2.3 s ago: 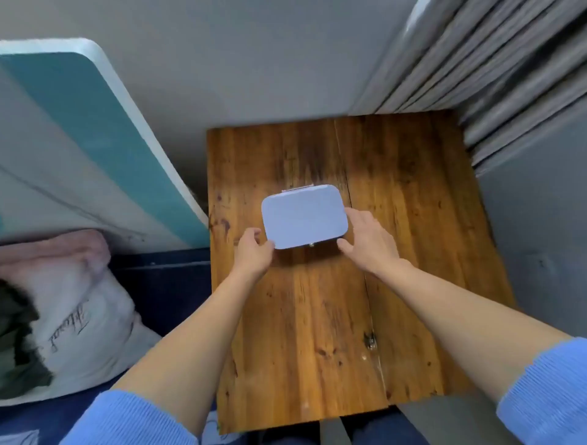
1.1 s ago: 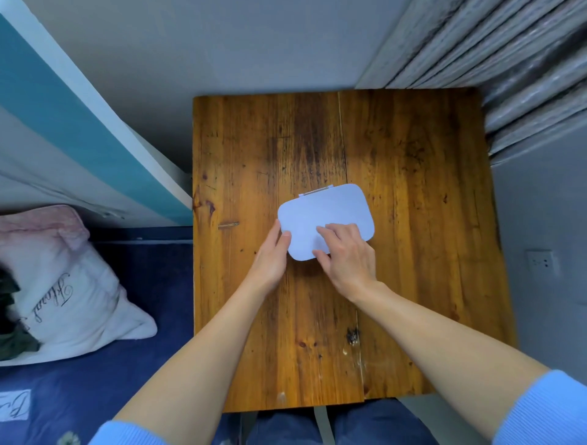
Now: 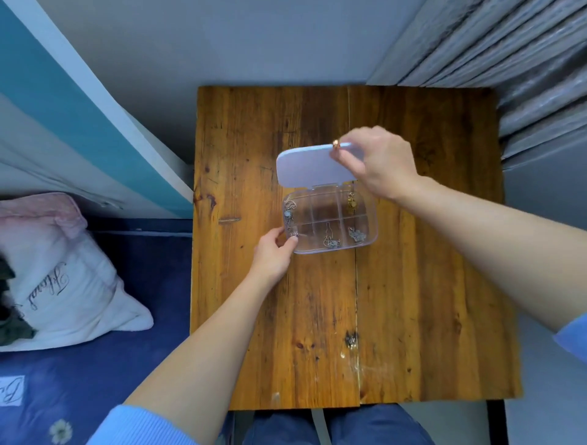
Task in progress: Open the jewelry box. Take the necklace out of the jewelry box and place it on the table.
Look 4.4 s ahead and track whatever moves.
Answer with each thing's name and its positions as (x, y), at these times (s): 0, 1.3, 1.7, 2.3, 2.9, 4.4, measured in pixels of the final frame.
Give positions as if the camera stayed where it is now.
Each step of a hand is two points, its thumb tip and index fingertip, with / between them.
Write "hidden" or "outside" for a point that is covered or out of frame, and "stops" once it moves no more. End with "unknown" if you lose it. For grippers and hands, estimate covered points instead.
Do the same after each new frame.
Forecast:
thin silver necklace with round pendant: (331, 240) (331, 240) (338, 239) (373, 252) (383, 258) (235, 306)
left hand: (297, 237)/(285, 229) (296, 239)/(291, 236) (294, 239)/(290, 240) (349, 248)/(357, 233) (344, 245)/(337, 252) (228, 250)/(230, 251)
right hand: (333, 147)/(340, 146) (341, 232)/(337, 229) (354, 235)/(353, 245) (379, 255)/(375, 251) (394, 258)/(394, 251) (244, 349)/(246, 355)

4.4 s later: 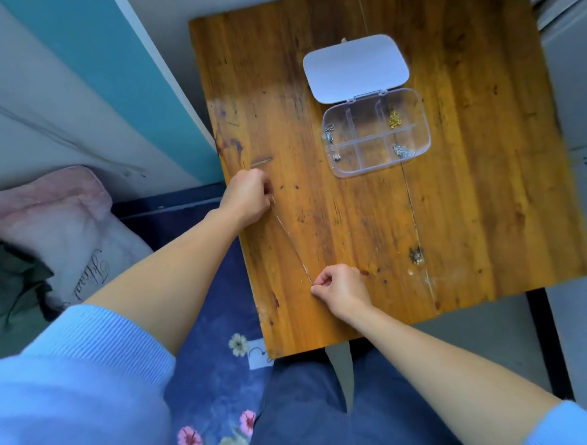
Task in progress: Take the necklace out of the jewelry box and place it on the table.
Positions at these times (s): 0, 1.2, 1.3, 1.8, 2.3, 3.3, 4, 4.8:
thin necklace with flower pendant: (335, 156) (335, 156) (334, 158) (367, 153) (406, 152) (423, 149) (353, 213) (331, 236)
left hand: (270, 192)/(272, 193) (326, 118)/(319, 131) (326, 119)/(319, 132) (324, 120)/(317, 125) (391, 159)/(388, 148) (383, 145)/(387, 142) (298, 195)/(303, 190) (304, 180)/(303, 177)
right hand: (311, 288)/(316, 292) (338, 149)/(335, 147) (339, 149)/(335, 148) (380, 151)/(376, 147) (422, 160)/(412, 156) (425, 161)/(420, 157) (386, 231)/(393, 231) (338, 278)/(352, 283)

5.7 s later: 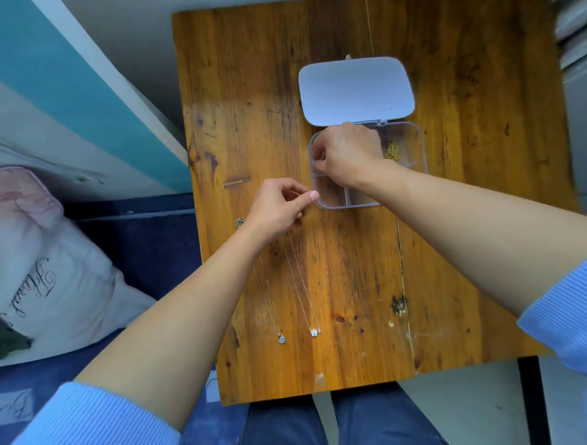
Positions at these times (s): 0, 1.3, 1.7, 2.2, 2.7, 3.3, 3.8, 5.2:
thicker silver chain necklace: hidden (359, 180) (384, 200) (401, 225) (427, 222) (372, 251) (352, 288) (343, 296)
left hand: (318, 191)/(312, 196) (316, 182)/(308, 178) (359, 211)/(357, 206) (384, 206)/(381, 194) (390, 205)/(392, 194) (333, 227)/(325, 231) (321, 231)/(322, 229) (322, 175)/(316, 176)
right hand: (314, 159)/(315, 156) (370, 185)/(364, 165) (403, 221)/(398, 209) (398, 248)/(400, 248) (465, 247)/(442, 246) (418, 275)/(411, 283) (379, 334)/(380, 353) (403, 178)/(398, 173)

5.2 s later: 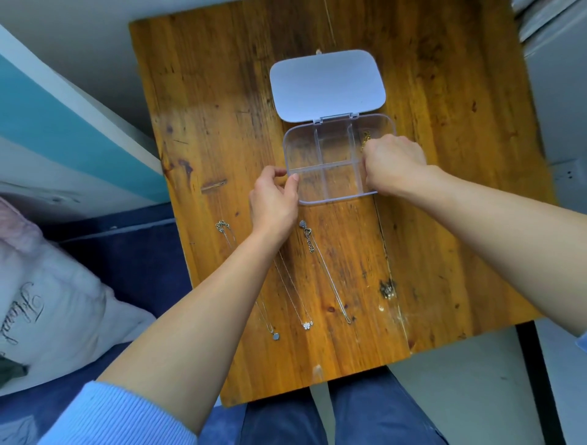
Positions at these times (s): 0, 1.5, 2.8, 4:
fine bright silver necklace: hidden (443, 191) (414, 252) (371, 271)
left hand: (296, 170)/(291, 172) (419, 175)/(405, 188) (395, 195)/(401, 203) (342, 198)/(336, 193)
right hand: (377, 164)/(371, 160) (484, 209)/(475, 207) (436, 294)/(436, 296) (405, 177)/(401, 176)

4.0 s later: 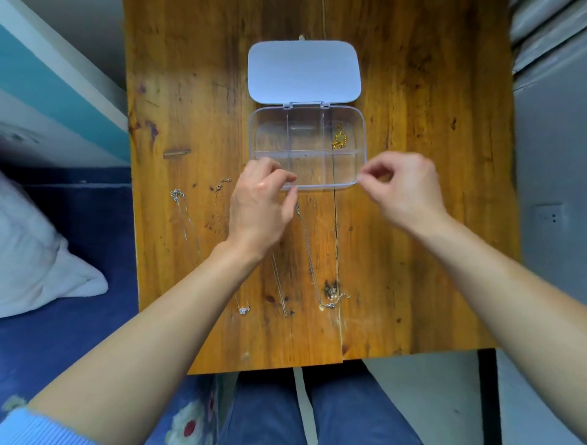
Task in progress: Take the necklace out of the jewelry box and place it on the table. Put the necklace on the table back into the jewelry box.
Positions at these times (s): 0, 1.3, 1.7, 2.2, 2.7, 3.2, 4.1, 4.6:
fine bright silver necklace: (310, 260) (310, 260) (310, 260) (310, 260) (310, 260) (310, 260) (310, 260) (304, 227)
gold pendant necklace: (339, 139) (389, 162) (407, 160) (364, 219) (353, 266) (353, 270) (350, 262) (350, 262)
left hand: (294, 186)/(289, 180) (364, 157)/(369, 134) (375, 150)/(361, 156) (316, 199)/(319, 205) (328, 207)/(326, 209) (323, 213)/(329, 213) (242, 246)/(237, 232) (257, 207)/(249, 196)
right hand: (359, 176)/(357, 175) (416, 151)/(413, 147) (447, 162)/(447, 153) (409, 229)/(409, 223) (365, 306)/(371, 312) (360, 304)/(370, 315) (301, 248)/(313, 254) (312, 239)/(312, 239)

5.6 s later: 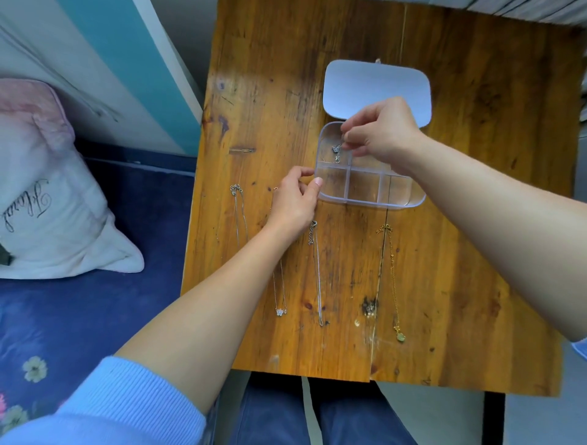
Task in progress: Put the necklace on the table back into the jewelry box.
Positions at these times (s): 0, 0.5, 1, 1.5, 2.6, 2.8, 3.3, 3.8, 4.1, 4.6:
thicker silver chain necklace: (317, 273) (317, 273) (318, 250) (343, 171) hidden hidden hidden (328, 181) stops
gold pendant necklace: (393, 280) (393, 280) (393, 280) (393, 280) (393, 280) (393, 276) (420, 202) (374, 152) (371, 165) (366, 159)
left hand: (319, 179)/(316, 175) (330, 259)/(307, 259) (319, 257)/(314, 262) (333, 151)/(335, 150) (339, 201)/(339, 200) (339, 202)/(338, 201) (342, 198)/(338, 197) (341, 198)/(338, 197) (341, 200)/(339, 200) (275, 219)/(265, 220)
right hand: (348, 136)/(344, 134) (424, 167)/(447, 146) (413, 188)/(414, 182) (414, 191)/(413, 181) (388, 266)/(393, 274) (391, 267)/(392, 277) (432, 172)/(430, 167) (394, 141)/(392, 140) (387, 149)/(382, 147) (355, 184)/(350, 180)

